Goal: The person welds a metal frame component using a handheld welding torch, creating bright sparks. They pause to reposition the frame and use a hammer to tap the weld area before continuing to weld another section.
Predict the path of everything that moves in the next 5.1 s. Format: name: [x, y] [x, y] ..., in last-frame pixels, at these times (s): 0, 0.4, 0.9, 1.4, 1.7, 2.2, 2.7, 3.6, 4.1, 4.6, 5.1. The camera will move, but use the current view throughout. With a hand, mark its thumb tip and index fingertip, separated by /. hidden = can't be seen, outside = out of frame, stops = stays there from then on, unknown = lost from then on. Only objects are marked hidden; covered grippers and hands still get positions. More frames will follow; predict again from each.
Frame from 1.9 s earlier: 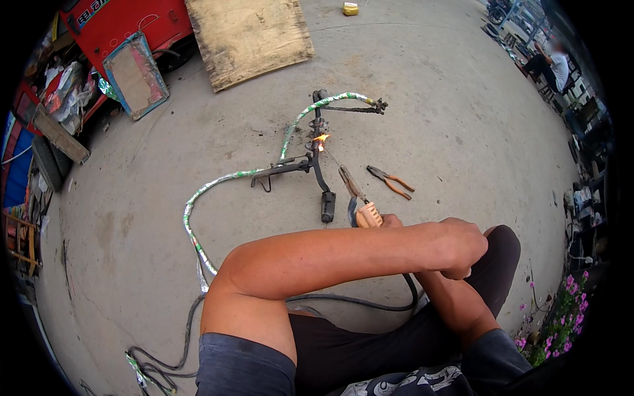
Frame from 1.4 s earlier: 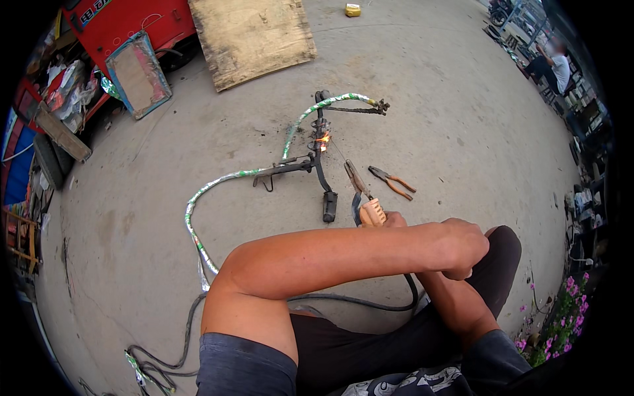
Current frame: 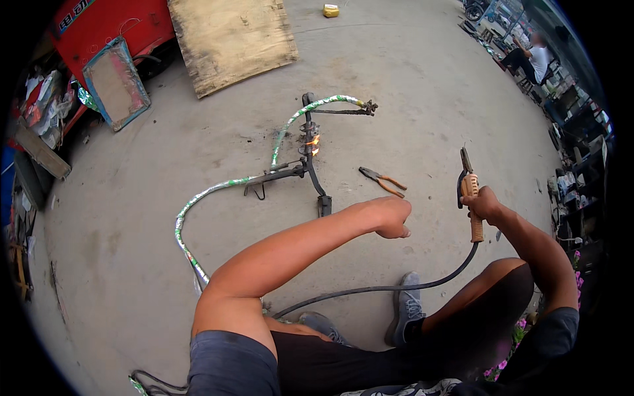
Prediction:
orange-handled welding electrode holder: [472, 186] [465, 229] [464, 244] [462, 240] stops
orange-handled pliers: [380, 179] [380, 179] [380, 179] [380, 179] [380, 179] [380, 179] [380, 179] [380, 179] [380, 179] [378, 181] [353, 109]
black metal footrest frame with kickstand: [309, 161] [309, 161] [309, 161] [309, 161] [309, 161] [309, 161] [309, 161] [299, 157] [291, 151] [289, 143] [291, 141]
green and silver wrapped ground cable: [273, 165] [273, 165] [272, 173] [213, 95] [391, 48] [447, 253] [433, 217] [430, 212] [433, 224] stops
left hand: [405, 236]/[391, 226] [283, 178]/[274, 184] [235, 188]/[233, 181] [196, 133]/[195, 142] [333, 93]/[327, 107] [411, 294]/[417, 280] [326, 221]/[309, 216] [318, 219]/[306, 214] [293, 214]/[286, 209] [269, 206]/[265, 199] [268, 204]/[264, 196]
right hand: [461, 199]/[470, 201] [457, 239]/[465, 242] [459, 260]/[470, 263] [463, 237]/[473, 241] [447, 148]/[433, 180] [425, 239]/[422, 238] [430, 214]/[437, 210] [413, 220]/[415, 216] [398, 206]/[399, 193] [394, 198]/[395, 189] [373, 127]/[375, 124]

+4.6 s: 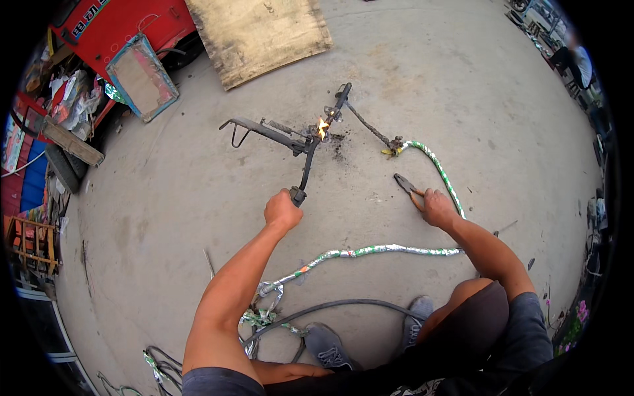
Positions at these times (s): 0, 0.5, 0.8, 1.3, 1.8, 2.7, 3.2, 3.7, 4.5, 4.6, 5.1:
orange-handled pliers: [412, 191] [383, 113] [343, 93] [337, 42] [371, 93] [344, 122] [350, 116] [329, 102] [334, 110] [335, 110] [338, 97]
black metal footrest frame with kickstand: [312, 147] [306, 147] [288, 144] [273, 146] [280, 152] [298, 157] [297, 158] [295, 159] [297, 160] [297, 161] [303, 161]
left hand: [291, 210]/[288, 201] [289, 207]/[286, 199] [289, 202]/[286, 193] [288, 200]/[285, 191] [295, 210]/[291, 201] [309, 218]/[305, 207] [310, 217]/[307, 208] stops
right hand: [428, 210]/[430, 199] [407, 134]/[410, 129] [366, 95]/[372, 88] [357, 61]/[359, 56] [390, 117]/[398, 120] [366, 118]/[359, 118] [374, 114]/[362, 114] [353, 104]/[351, 101] [361, 110]/[359, 107] [364, 110]/[361, 107] [370, 103]/[361, 100]

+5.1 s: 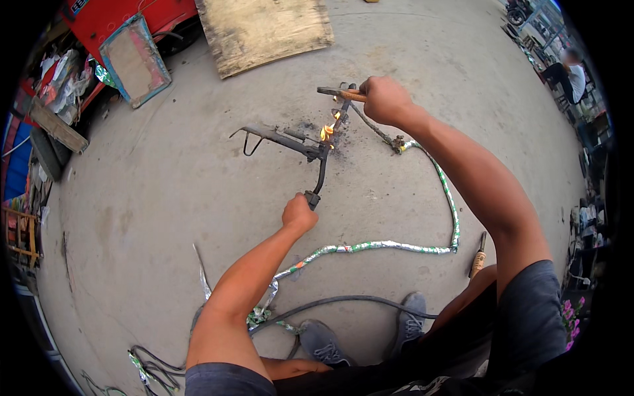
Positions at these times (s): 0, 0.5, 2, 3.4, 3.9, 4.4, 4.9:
orange-handled pliers: [344, 93] [353, 115] [377, 126] [435, 285] [488, 278] hidden hidden
black metal footrest frame with kickstand: [324, 151] [323, 155] [323, 158] [358, 167] [361, 166] stops
left hand: [307, 215]/[302, 204] [307, 217]/[303, 206] [310, 219]/[304, 209] [363, 222]/[347, 220] [362, 226]/[346, 223] [354, 234]/[338, 228] [330, 217]/[315, 211]
right hand: [374, 101]/[364, 97] [378, 117]/[375, 115] [396, 142]/[398, 136] [435, 298]/[442, 288] [457, 296]/[462, 290] [470, 283]/[473, 280] [473, 254]/[477, 253]

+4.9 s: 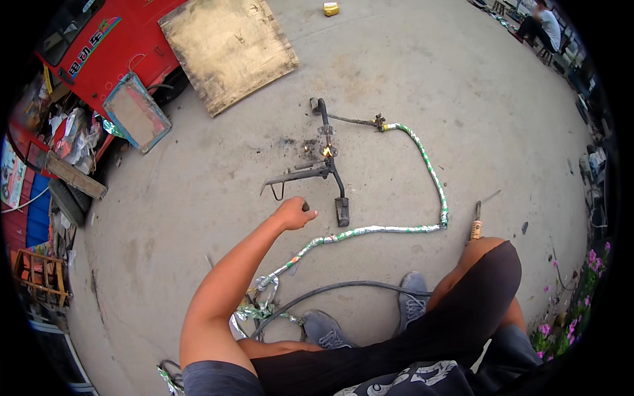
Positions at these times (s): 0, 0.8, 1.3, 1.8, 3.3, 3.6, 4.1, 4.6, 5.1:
orange-handled welding electrode holder: [475, 230] [438, 197] [401, 197] [387, 202] [382, 200] [382, 200] [382, 198] [387, 189] [385, 202]
left hand: [315, 214]/[303, 212] [297, 195]/[287, 196] [356, 324]/[339, 297] [375, 353]/[361, 328] stops
right hand: [467, 225]/[473, 224] [438, 216]/[437, 201] [394, 214]/[409, 209] [382, 219]/[400, 210] [378, 217]/[396, 208] [376, 217]/[395, 208] [375, 212]/[389, 213] [378, 206]/[395, 200] [380, 220]/[398, 209]

